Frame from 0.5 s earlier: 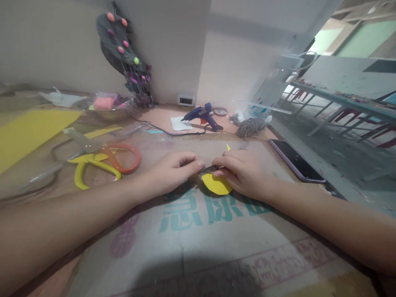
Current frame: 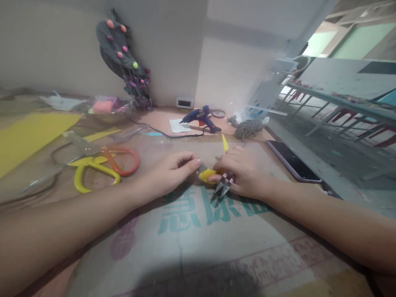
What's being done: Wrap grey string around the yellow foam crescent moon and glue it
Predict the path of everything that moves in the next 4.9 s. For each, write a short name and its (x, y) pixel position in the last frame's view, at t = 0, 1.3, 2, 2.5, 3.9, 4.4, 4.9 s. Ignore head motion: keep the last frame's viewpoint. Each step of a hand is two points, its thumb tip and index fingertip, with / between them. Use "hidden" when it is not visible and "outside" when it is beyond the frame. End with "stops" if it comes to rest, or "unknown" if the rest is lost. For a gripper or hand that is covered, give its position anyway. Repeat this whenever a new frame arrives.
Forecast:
yellow foam crescent moon: (209, 176) (211, 177) (209, 176) (209, 176) (213, 183) stops
small pink-handled snips: (224, 185) (223, 184) (225, 185) (225, 184) (208, 168) stops
grey string strand: (202, 168) (203, 165) (202, 160) (201, 162) hidden hidden hidden
left hand: (203, 161)/(194, 175) (205, 170)/(198, 177) (202, 164)/(194, 175) (203, 159)/(193, 174) stops
right hand: (209, 181)/(217, 174) (211, 173)/(217, 173) (211, 173)/(217, 174) (211, 172)/(217, 174) (213, 170)/(207, 164) stops

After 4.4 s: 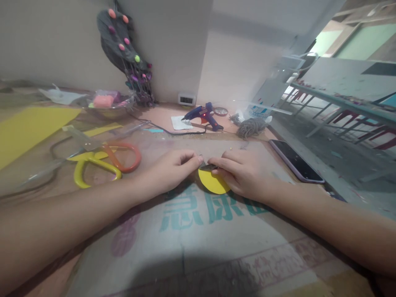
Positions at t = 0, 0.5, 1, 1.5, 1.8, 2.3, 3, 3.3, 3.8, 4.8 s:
yellow foam crescent moon: (216, 183) (216, 183) (216, 182) (216, 184) (218, 182) (217, 177) (217, 175) (217, 176) (217, 175) (215, 182)
small pink-handled snips: (210, 168) (211, 167) (211, 167) (210, 168) (215, 167) (217, 162) (215, 161) (215, 161) (216, 161) (215, 172)
left hand: (204, 158)/(192, 172) (205, 158)/(193, 172) (204, 158)/(193, 172) (204, 159)/(193, 174) (204, 158)/(193, 172) (204, 156)/(193, 170) (203, 153)/(200, 157) (207, 162)/(203, 168) (206, 155)/(203, 157) (205, 158)/(198, 170)
right hand: (215, 170)/(208, 164) (216, 170)/(210, 163) (216, 170)/(209, 162) (215, 169)/(210, 164) (218, 169)/(212, 162) (219, 167)/(214, 158) (216, 168)/(214, 159) (215, 168)/(213, 159) (218, 169)/(215, 160) (213, 176)/(209, 169)

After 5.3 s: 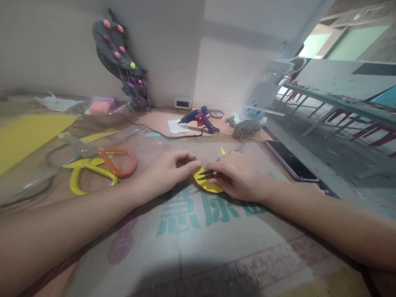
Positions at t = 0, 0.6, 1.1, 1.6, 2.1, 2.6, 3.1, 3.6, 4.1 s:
yellow foam crescent moon: (212, 186) (237, 175) (236, 171) (227, 174) (221, 169) (210, 155) (211, 142) (208, 144) (211, 142)
small pink-handled snips: (210, 174) (229, 133) (210, 162) (208, 165) stops
blue hot glue gun: (199, 116) (199, 116) (199, 116) (199, 116) (212, 107) (246, 142) (230, 158) stops
grey string strand: hidden (221, 153) (210, 161) (198, 168) (197, 165) (191, 157) stops
left hand: (202, 162)/(198, 170) (202, 163)/(198, 169) (202, 163)/(198, 168) (198, 160)/(192, 169) (197, 155)/(191, 166) (189, 144)/(186, 156) (186, 141)/(184, 153) stops
right hand: (209, 179)/(206, 170) (228, 137)/(221, 130) (218, 154)/(210, 140) (208, 126)/(207, 119) (209, 118)/(209, 125) (230, 148)/(225, 150) (219, 167)/(220, 170) (218, 169)/(219, 168) (219, 167)/(224, 169)

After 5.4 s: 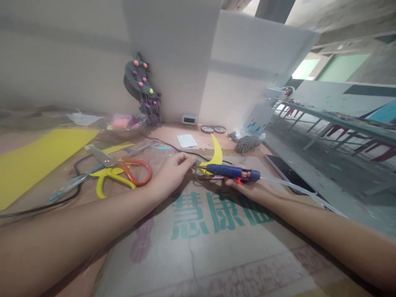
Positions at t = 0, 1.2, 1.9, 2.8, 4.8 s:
yellow foam crescent moon: (217, 158) (215, 157) (218, 158) (217, 158) (213, 168)
blue hot glue gun: (232, 172) (233, 170) (232, 172) (234, 170) (237, 164)
right hand: (223, 180)/(220, 175) (224, 177)/(220, 171) (223, 179)/(221, 174) (224, 177)/(221, 173) (228, 169)/(226, 170)

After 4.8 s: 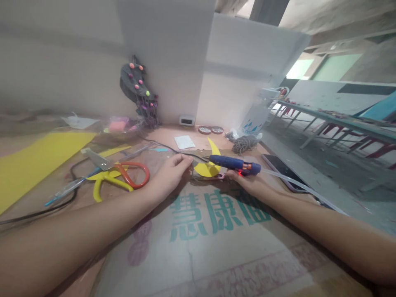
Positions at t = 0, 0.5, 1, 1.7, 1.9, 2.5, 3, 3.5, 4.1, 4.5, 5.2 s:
yellow foam crescent moon: (210, 168) (225, 175) (217, 162) (218, 163) (215, 183) (220, 166) (219, 164) (219, 164) (227, 182) (230, 184) (229, 191)
blue hot glue gun: (234, 164) (218, 128) (212, 130) (202, 134) stops
grey string strand: (194, 168) (201, 174) (196, 169) (198, 174) (203, 176) (229, 158) (219, 171) (216, 172) (222, 161) (222, 170) (225, 155)
left hand: (194, 158)/(191, 167) (202, 164)/(197, 174) (196, 157)/(193, 167) (196, 159)/(193, 169) (201, 168)/(197, 176) (196, 160)/(193, 169) (197, 160)/(192, 169) (196, 160)/(193, 169) (204, 169)/(198, 178) stops
right hand: (225, 169)/(223, 171) (215, 134)/(216, 139) unknown

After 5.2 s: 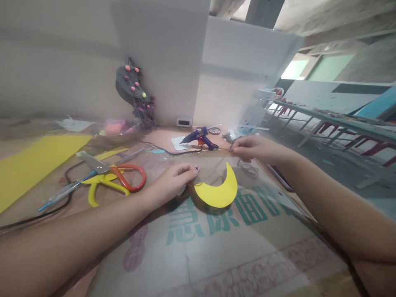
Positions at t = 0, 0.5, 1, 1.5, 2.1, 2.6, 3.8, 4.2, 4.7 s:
yellow foam crescent moon: (226, 192) (227, 185) (230, 181) (231, 181) (233, 182) (226, 159) (226, 158) (227, 155) (226, 168)
grey string strand: (222, 157) (208, 163) (200, 174) (200, 177) (202, 176) (198, 169) (201, 171) (201, 165) (195, 170)
left hand: (199, 172)/(193, 180) (198, 168)/(194, 177) (197, 169)/(193, 177) (199, 170)/(193, 179) (199, 171)/(194, 181) (196, 164)/(193, 166) (199, 176)/(202, 168) (197, 169)/(199, 155) (196, 167)/(192, 178)
right hand: (231, 154)/(233, 159) (219, 156)/(212, 151) (208, 173)/(202, 171) (207, 175)/(208, 178) (210, 171)/(208, 170) (209, 176)/(211, 186) (211, 174)/(214, 187) (212, 170)/(214, 181) (208, 180)/(206, 172)

